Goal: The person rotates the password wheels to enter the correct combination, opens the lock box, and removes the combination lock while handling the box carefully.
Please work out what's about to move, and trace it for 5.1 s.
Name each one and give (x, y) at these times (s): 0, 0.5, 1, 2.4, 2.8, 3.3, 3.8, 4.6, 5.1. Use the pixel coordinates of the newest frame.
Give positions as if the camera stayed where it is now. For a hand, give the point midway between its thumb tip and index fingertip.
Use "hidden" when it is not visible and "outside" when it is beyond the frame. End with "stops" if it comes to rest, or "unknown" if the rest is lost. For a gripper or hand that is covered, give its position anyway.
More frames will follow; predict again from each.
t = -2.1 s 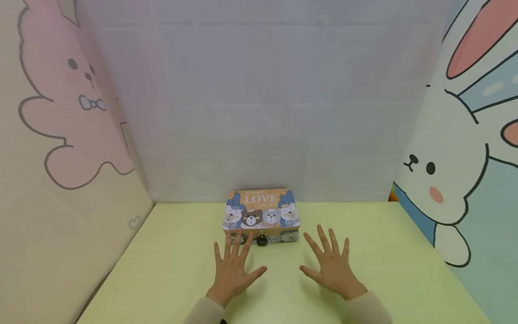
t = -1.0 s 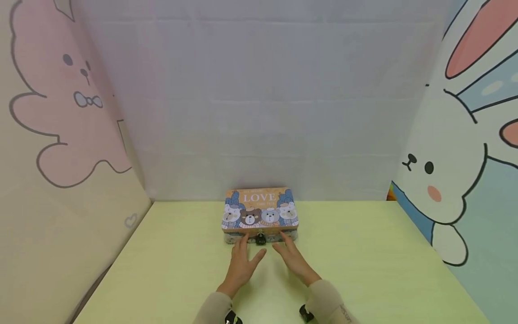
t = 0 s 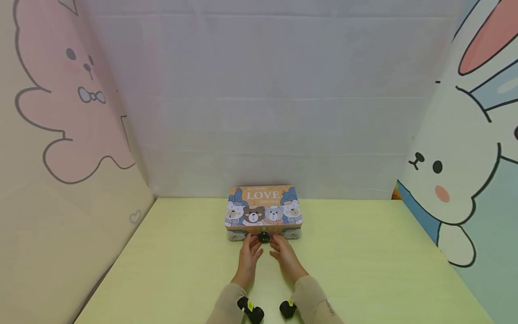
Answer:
left hand: (252, 235) (256, 237) (257, 242) stops
right hand: (272, 237) (270, 238) (269, 244) (264, 244) stops

